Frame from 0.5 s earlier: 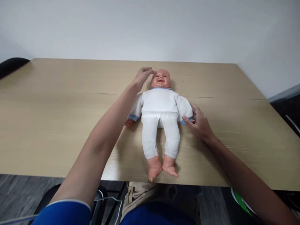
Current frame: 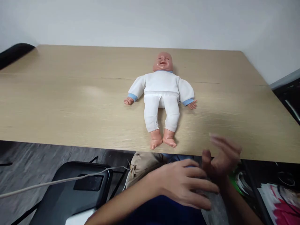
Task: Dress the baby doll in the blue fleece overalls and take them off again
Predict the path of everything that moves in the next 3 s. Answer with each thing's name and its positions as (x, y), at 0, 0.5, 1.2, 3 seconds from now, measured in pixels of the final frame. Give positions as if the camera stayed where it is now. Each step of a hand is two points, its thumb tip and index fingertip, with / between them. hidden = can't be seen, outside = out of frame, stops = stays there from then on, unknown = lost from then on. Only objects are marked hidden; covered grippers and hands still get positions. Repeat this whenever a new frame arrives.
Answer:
blue fleece overalls: hidden (177, 164) (178, 191) (160, 88)
left hand: (205, 202)/(199, 203) (166, 158)/(168, 146) (174, 209)/(186, 155) (165, 67)/(159, 68)
right hand: (203, 148)/(212, 142) (188, 155)/(186, 152) (193, 209)/(199, 201) (174, 77)/(172, 64)

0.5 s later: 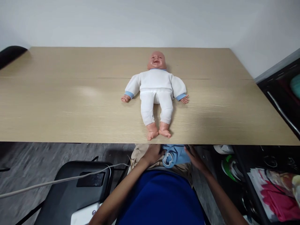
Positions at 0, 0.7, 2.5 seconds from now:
blue fleece overalls: (174, 156) (170, 167) (153, 84)
left hand: (164, 151)/(165, 140) (167, 182)/(175, 136) (156, 65)/(151, 66)
right hand: (184, 146)/(183, 144) (183, 182)/(187, 172) (164, 73)/(163, 62)

